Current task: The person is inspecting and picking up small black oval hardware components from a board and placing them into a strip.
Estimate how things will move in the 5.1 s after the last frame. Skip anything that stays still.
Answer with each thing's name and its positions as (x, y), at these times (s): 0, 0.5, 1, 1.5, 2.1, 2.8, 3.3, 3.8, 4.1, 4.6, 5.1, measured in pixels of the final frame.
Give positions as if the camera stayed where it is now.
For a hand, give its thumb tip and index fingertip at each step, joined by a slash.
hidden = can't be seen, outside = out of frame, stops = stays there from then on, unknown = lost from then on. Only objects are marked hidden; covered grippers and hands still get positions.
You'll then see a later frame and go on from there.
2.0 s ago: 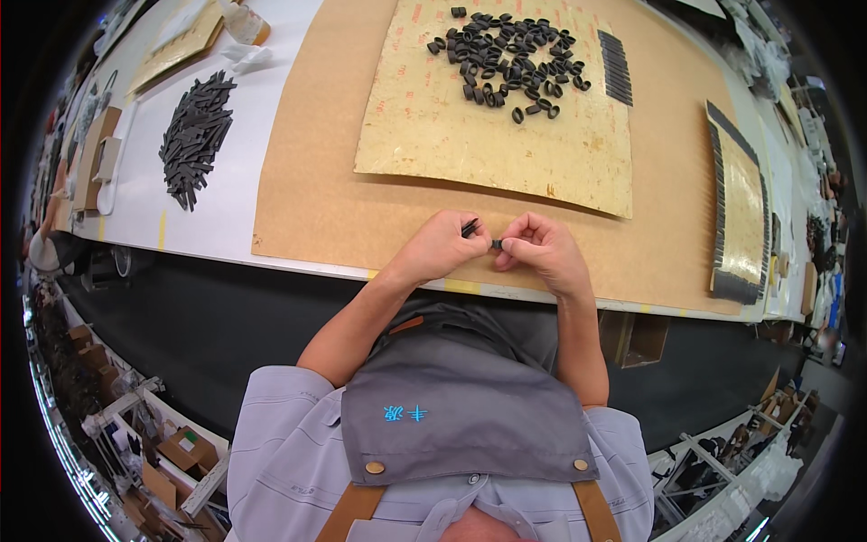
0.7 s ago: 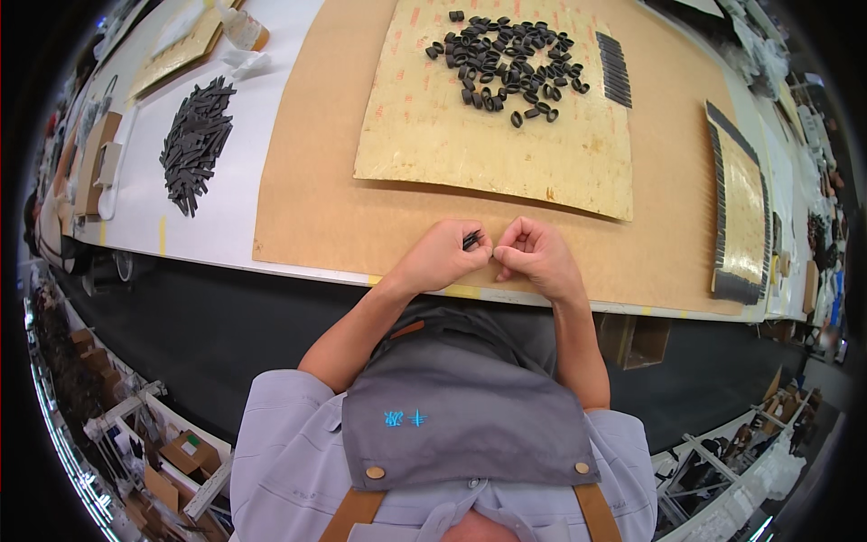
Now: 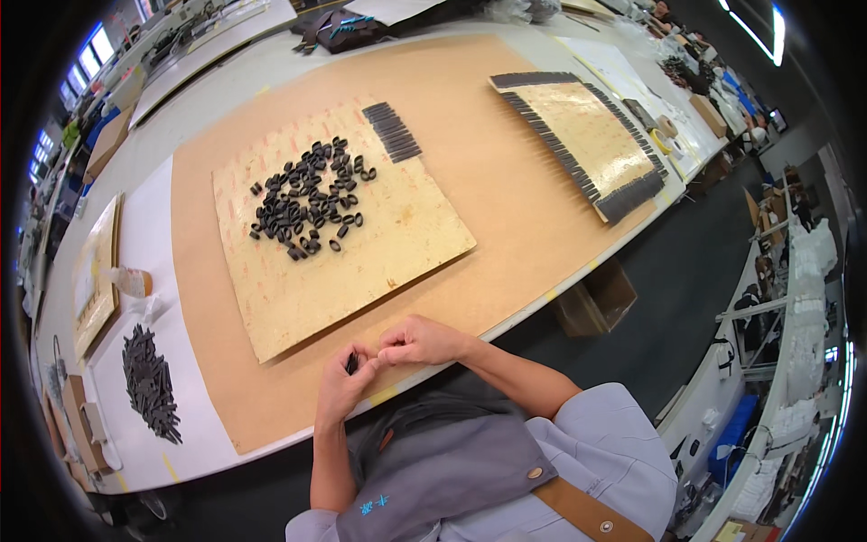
bunch of black strips: (351, 363) (362, 358) (359, 353) (345, 346) (348, 347) (355, 347) (358, 348) (360, 344) stops
small black strip loop: (377, 358) (386, 343) (387, 338) (349, 302) (307, 259) stops
small black strip loop: hidden hidden hidden hidden (361, 311) (381, 334) (387, 344) stops
left hand: (381, 359)/(378, 359) (383, 353)/(379, 344) (383, 350)/(379, 339) (366, 337)/(371, 333) (347, 325)/(357, 314) (369, 331)/(374, 335) (382, 345)/(382, 351) stops
right hand: (385, 354)/(400, 360) (394, 338)/(395, 350) (394, 324)/(402, 345) (369, 301)/(381, 306) (371, 322)/(374, 322) (383, 328)/(383, 325) (391, 340)/(393, 337) (406, 334)/(398, 331) (400, 336)/(398, 336) stops

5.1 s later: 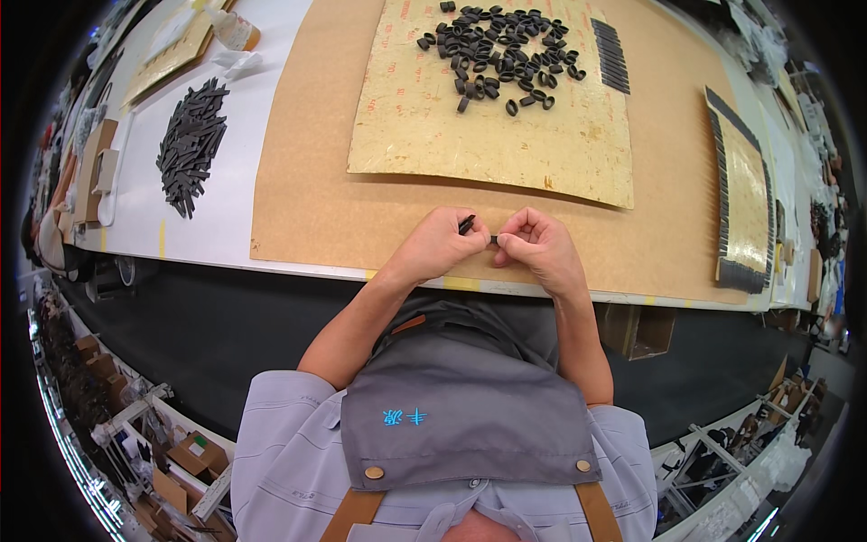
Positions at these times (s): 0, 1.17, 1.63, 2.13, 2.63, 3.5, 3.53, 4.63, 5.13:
bunch of black strips: (466, 225) (469, 224) (472, 218) (479, 215) (443, 212) (456, 198) (458, 199) (478, 216) (460, 217)
small black strip loop: hidden hidden hidden hidden hidden (494, 197) (496, 201) (505, 231) (490, 232)
left hand: (487, 237)/(479, 245) (487, 237)/(483, 241) (496, 238)/(489, 238) (501, 233)/(495, 233) (453, 187)/(473, 180) (474, 190)/(490, 193) (476, 191)/(492, 196) (498, 231)/(490, 233) (489, 231)/(481, 238)
right hand: (503, 236)/(505, 234) (500, 237)/(504, 256) (506, 238)/(508, 257) (509, 230)/(514, 248) (490, 205)/(495, 206) (513, 197)/(514, 199) (514, 198)/(514, 199) (508, 228)/(510, 229) (499, 232)/(499, 229)

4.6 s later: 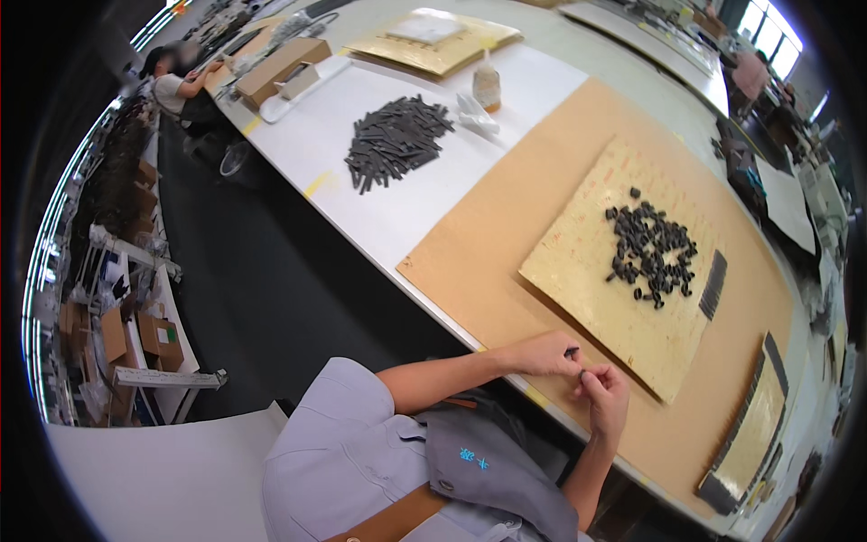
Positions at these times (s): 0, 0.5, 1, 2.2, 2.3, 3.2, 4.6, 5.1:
bunch of black strips: (572, 352) (561, 347) (561, 346) (560, 348) (560, 348) (556, 351) (568, 352) (551, 341)
right hand: (586, 371)/(586, 373) (580, 371)/(580, 369) (589, 376)/(585, 369) (579, 370)/(582, 369) (579, 371)/(582, 369) (578, 384)/(578, 377) (588, 368)/(580, 381) (582, 355)/(567, 373)

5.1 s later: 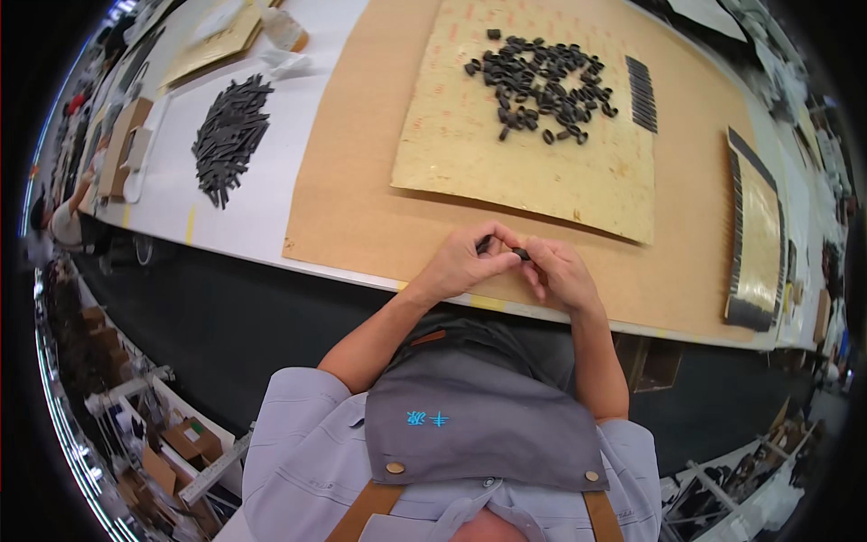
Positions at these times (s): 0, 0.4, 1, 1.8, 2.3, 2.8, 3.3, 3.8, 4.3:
bunch of black strips: (484, 245) (487, 253) (491, 242) (507, 236) (492, 245) (502, 248) (504, 248) (503, 248) hidden
small black strip loop: (520, 253) (523, 262) hidden hidden hidden (539, 140) stops
small black strip loop: hidden hidden hidden (540, 238) (528, 252) (530, 266) stops
left hand: (517, 265)/(517, 253) (517, 267)/(515, 255) (509, 224)/(525, 213) (532, 235)/(534, 238) (523, 254)/(517, 257) (526, 263)/(519, 267) stops
right hand: (526, 245)/(520, 270) (539, 254)/(533, 260) (505, 246)/(507, 248) (547, 234)/(547, 233) (533, 254)/(535, 251) (537, 267)/(537, 264) (547, 267)/(540, 265) (537, 265)/(541, 262) (535, 265)/(540, 263)

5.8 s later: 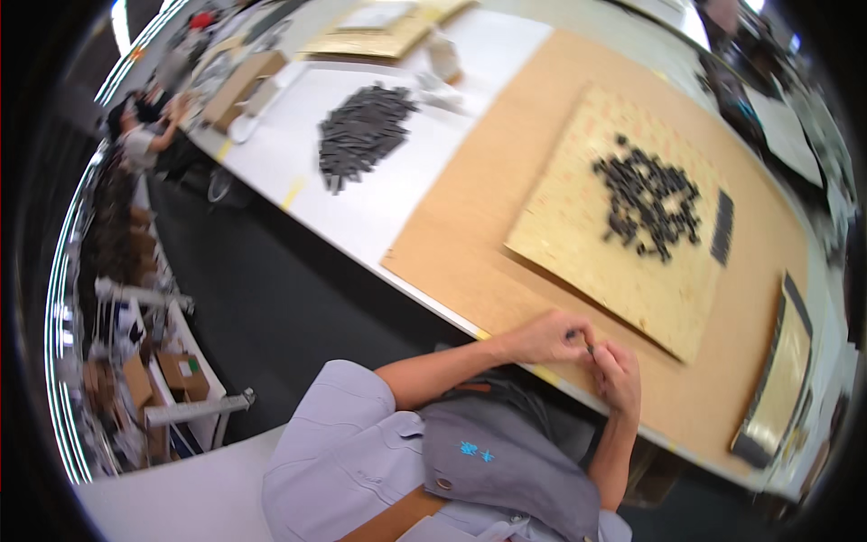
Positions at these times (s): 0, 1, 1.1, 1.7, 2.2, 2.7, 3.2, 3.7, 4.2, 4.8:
bunch of black strips: (572, 335) (581, 308) (584, 309) (577, 311) (578, 322) (568, 318) (570, 322) (572, 321) (573, 325) hidden
small black strip loop: hidden hidden hidden (606, 322) (601, 338) (588, 340) (590, 345) (596, 346) (588, 347) (586, 345)
left hand: (585, 353)/(586, 344) (597, 313)/(609, 313) (598, 314)/(609, 315) (597, 315)/(601, 328) (598, 341)/(594, 339) (585, 339)/(579, 342) stops
right hand: (598, 347)/(590, 365) (583, 320)/(582, 325) (585, 319)/(582, 324) (614, 328)/(615, 329) (606, 336)/(606, 335) (599, 340)/(597, 338) (598, 348)/(598, 341) (602, 352)/(601, 338) (598, 352)/(596, 348) (594, 347)/(596, 345)

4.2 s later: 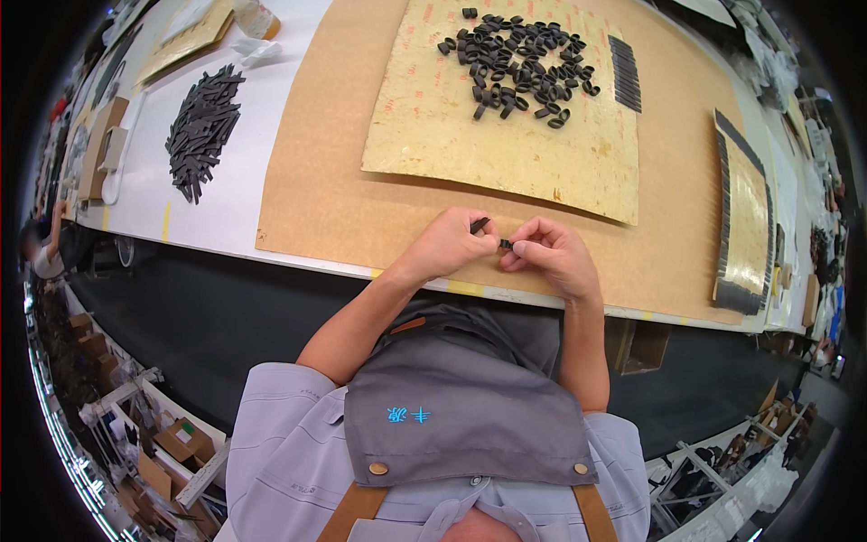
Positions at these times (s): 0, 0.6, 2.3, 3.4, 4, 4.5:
bunch of black strips: (480, 225) hidden (465, 228) (455, 219) (467, 207) (473, 226)
small black strip loop: (505, 244) (502, 242) (490, 235) (527, 134) hidden hidden
small black strip loop: hidden hidden hidden hidden (506, 206) (511, 228)
right hand: (519, 245)/(515, 241) (512, 242)/(514, 239) (504, 235)/(505, 258) (529, 164)/(534, 169) (521, 207)/(519, 208) (512, 223)/(510, 222)

